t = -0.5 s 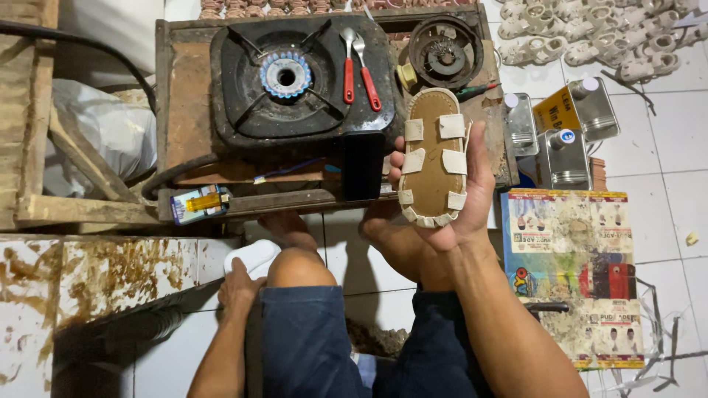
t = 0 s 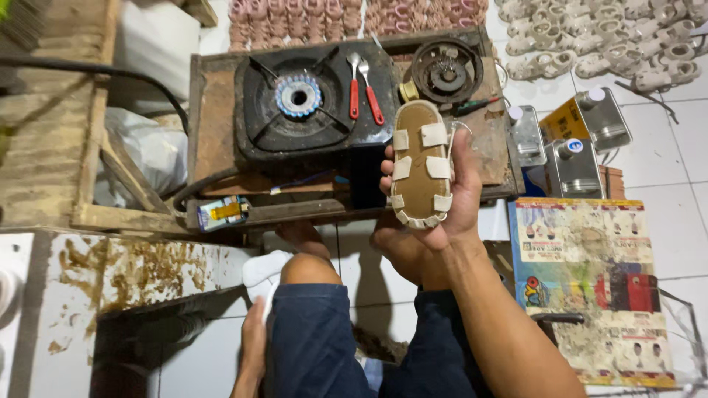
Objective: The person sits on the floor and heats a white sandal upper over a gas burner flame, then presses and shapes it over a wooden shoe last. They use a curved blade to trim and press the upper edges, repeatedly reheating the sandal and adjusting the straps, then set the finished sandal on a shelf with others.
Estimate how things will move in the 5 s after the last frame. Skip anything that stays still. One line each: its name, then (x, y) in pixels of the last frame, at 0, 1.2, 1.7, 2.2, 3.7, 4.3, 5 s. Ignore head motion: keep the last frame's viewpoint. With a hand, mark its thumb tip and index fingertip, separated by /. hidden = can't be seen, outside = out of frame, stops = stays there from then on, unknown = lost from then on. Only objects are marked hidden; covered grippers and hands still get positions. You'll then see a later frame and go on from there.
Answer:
white strapped sandal upper on a brown last: (420, 165) (382, 166) (378, 163) (370, 165) (296, 75) (264, 57) (370, 199)
white rubber sandal sole: (264, 276) (260, 85) (274, 66) (259, 88) (213, 120) (217, 117) (268, 204)
left hand: (256, 297)/(268, 296) (264, 69)/(260, 56) (297, 84)/(243, 28) (270, 93)/(252, 68) (170, 114)/(186, 103) (158, 118)/(195, 91) (212, 182)/(257, 156)
right hand: (473, 131)/(403, 134) (412, 134)/(374, 132) (400, 135)/(368, 134) (388, 139)/(358, 138) (294, 90)/(304, 69) (259, 74)/(270, 54) (399, 167)/(351, 172)

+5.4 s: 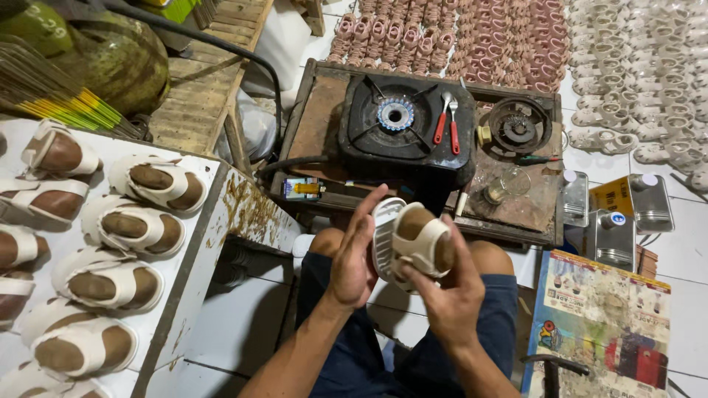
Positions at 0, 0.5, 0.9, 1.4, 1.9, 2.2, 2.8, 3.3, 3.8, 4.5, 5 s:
white strapped sandal upper on a brown last: (421, 243) (405, 260) (405, 278) (389, 320) (391, 325) (394, 326) (406, 342) (416, 377) outside outside outside
white rubber sandal sole: (385, 237) (386, 231) (386, 245) (376, 278) (375, 286) (373, 291) (384, 311) (410, 330) (435, 382) (396, 374) (396, 380)
left hand: (363, 217)/(384, 190) (368, 236)/(390, 212) (366, 257)/(390, 230) (345, 297)/(376, 267) (346, 305)/(377, 274) (346, 308)/(377, 278) (364, 334)/(389, 298) (383, 332)/(410, 325) outside/(433, 370) (378, 385)/(399, 386) (372, 392)/outside
right hand: (405, 268)/(444, 221) (386, 287)/(427, 238) (385, 306)/(426, 260) (372, 346)/(411, 303) (372, 352)/(412, 306) (376, 356)/(415, 306) (387, 365)/(424, 315) (424, 394)/(418, 361) outside/(476, 361) outside/(420, 379) outside/(417, 385)

